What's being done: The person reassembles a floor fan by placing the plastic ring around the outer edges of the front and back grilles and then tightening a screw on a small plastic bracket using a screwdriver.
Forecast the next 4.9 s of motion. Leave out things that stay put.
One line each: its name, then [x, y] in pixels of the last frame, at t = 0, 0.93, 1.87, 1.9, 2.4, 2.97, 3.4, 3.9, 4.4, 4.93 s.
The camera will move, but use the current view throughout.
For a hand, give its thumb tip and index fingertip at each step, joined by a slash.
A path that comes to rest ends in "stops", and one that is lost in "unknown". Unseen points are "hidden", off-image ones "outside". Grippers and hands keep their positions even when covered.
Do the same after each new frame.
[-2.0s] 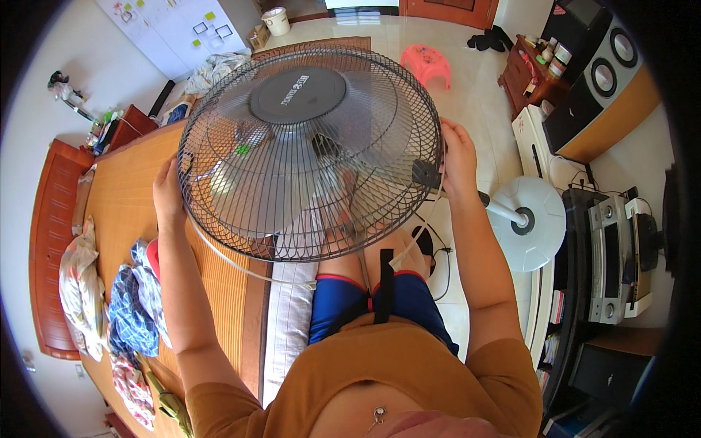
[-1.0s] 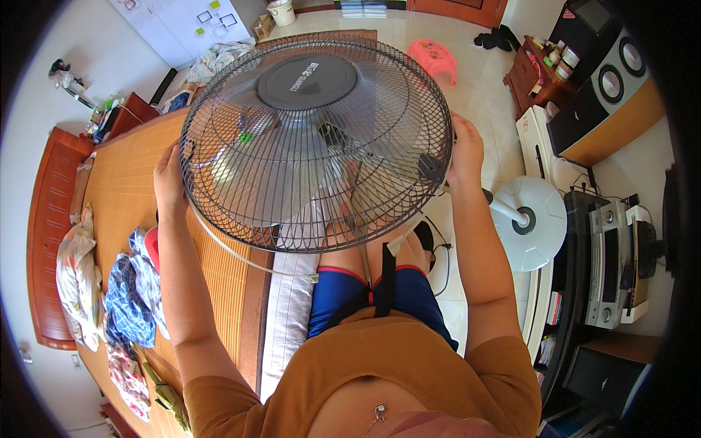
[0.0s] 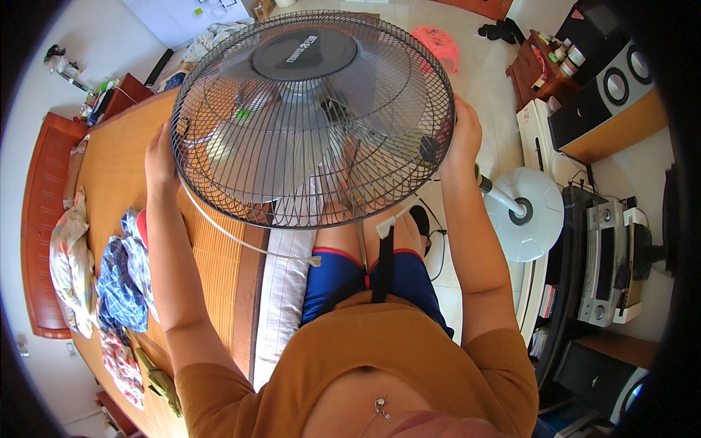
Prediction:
white plastic fan ring: [219, 229] [231, 216] [236, 217] [236, 217] [249, 214] [251, 220] [242, 218] [225, 216] [213, 213] [211, 235]
floor fan with wire grilles: [312, 120] [312, 118] [299, 125] [298, 124] [298, 126] [301, 123] stops
left hand: [167, 121]/[183, 116] [171, 125]/[181, 113] [180, 144]/[189, 131] [180, 144]/[189, 132] [178, 145]/[188, 144] [173, 144]/[185, 146] [173, 144]/[182, 142] [169, 140]/[178, 135] [155, 133]/[158, 123] [157, 158]/[159, 145]
right hand: [459, 101]/[449, 93] [471, 106]/[462, 94] [475, 104]/[464, 93] [475, 104]/[463, 94] [472, 106]/[459, 96] [472, 107]/[461, 98] [467, 107]/[461, 94] [464, 103]/[460, 92] [459, 74]/[457, 65] [475, 86]/[472, 74]

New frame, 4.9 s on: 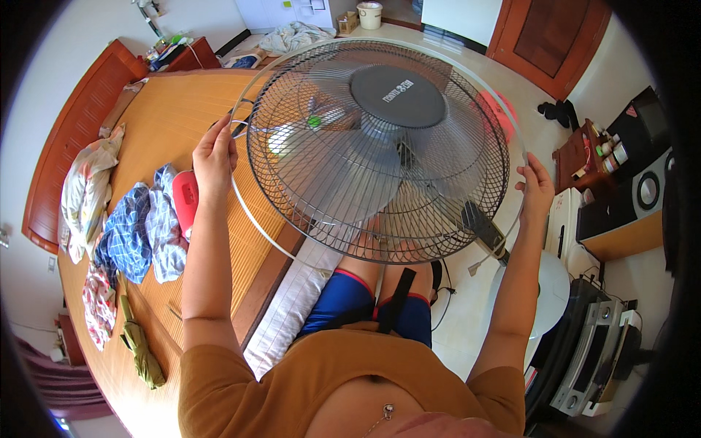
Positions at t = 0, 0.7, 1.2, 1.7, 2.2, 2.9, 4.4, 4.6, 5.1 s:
white plastic fan ring: [254, 222] [257, 224] [262, 222] [263, 226] [267, 230] [271, 227] [297, 227] [300, 227] [301, 232]
right hand: [527, 166]/[527, 154] [517, 187]/[519, 175] [517, 188]/[519, 177] [516, 197]/[517, 185] [509, 195]/[510, 184] [504, 191]/[506, 181] stops

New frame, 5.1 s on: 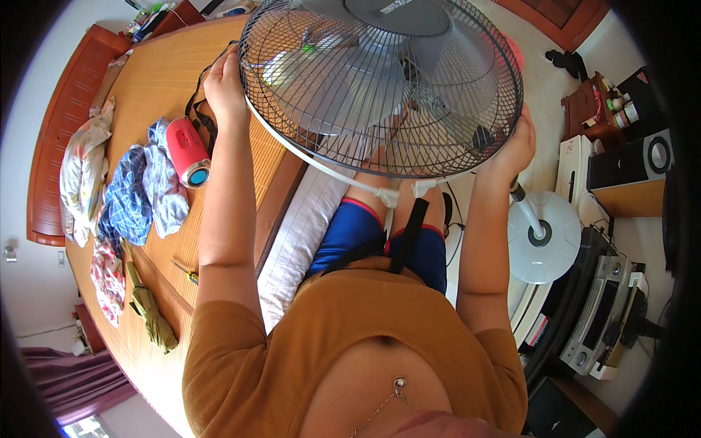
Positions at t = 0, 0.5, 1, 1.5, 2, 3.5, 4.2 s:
white plastic fan ring: [301, 155] [310, 154] [312, 160] [320, 158] [335, 172] [269, 133] [268, 133]
left hand: [233, 55]/[239, 46] [229, 57]/[237, 51] [228, 85]/[237, 66] [250, 103]/[242, 80] [288, 140]/[265, 103] [423, 208]/[388, 137] [419, 189]/[390, 139]

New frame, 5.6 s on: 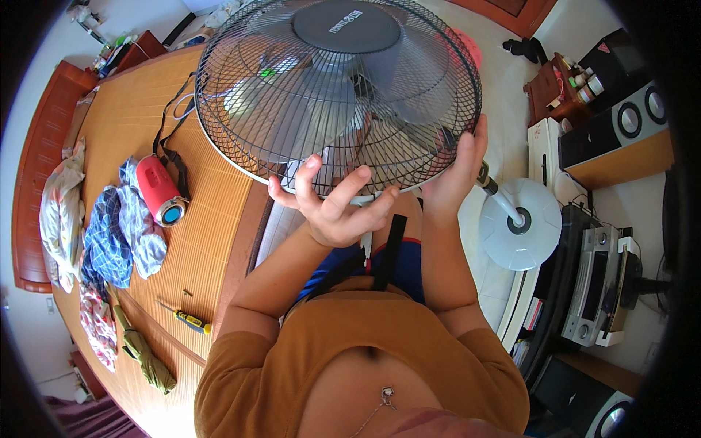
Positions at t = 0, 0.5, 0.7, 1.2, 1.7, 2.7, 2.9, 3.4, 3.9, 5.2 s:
white plastic fan ring: [241, 170] [244, 171] [244, 167] [265, 142] [263, 119] [283, 110] [263, 142] [256, 167] stops
floor fan with wire grilles: [338, 90] [327, 94] [323, 92] [301, 91] [279, 97] [302, 82] [312, 107] [348, 116] [349, 117] [350, 124]
small metal screw: [188, 292] [188, 292] [188, 292] [188, 292] [188, 292] [219, 306] [266, 276] [405, 183] [403, 186] [398, 186]
left hand: [381, 192]/[391, 194] [388, 197]/[391, 193] [389, 195]/[392, 191] [388, 189]/[393, 191] [392, 215]/[395, 202] [396, 200]/[398, 185] [396, 197]/[395, 186] [396, 193]/[382, 183] [394, 185]/[393, 186] [393, 189]/[376, 181]
right hand: [465, 137]/[478, 113] [417, 160]/[473, 129] [425, 157]/[471, 128] [492, 160]/[509, 133] [196, 301]/[192, 296] [225, 304]/[219, 298] [395, 240]/[401, 230] [422, 185]/[426, 179] [416, 186]/[423, 181] [404, 200]/[408, 187]

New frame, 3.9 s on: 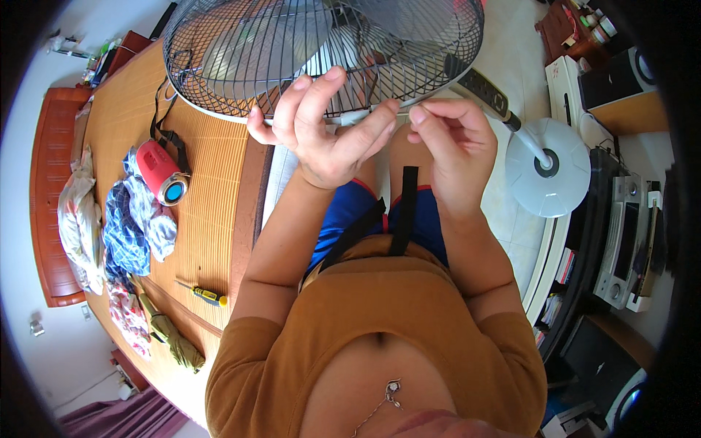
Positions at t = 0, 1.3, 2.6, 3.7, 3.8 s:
white plastic fan ring: [225, 117] [223, 117] [225, 117] [253, 58] [252, 56]
floor fan with wire grilles: [323, 46] [324, 52] [323, 48] [250, 41] [252, 40]
left hand: [392, 114]/[390, 115] [390, 119]/[368, 111] [396, 124]/[375, 113] [403, 148]/[382, 130] [408, 151]/[385, 128]
right hand: [419, 112]/[426, 106] [406, 130]/[408, 114] [413, 135]/[408, 116] [203, 268]/[197, 266] [204, 266]/[198, 265]

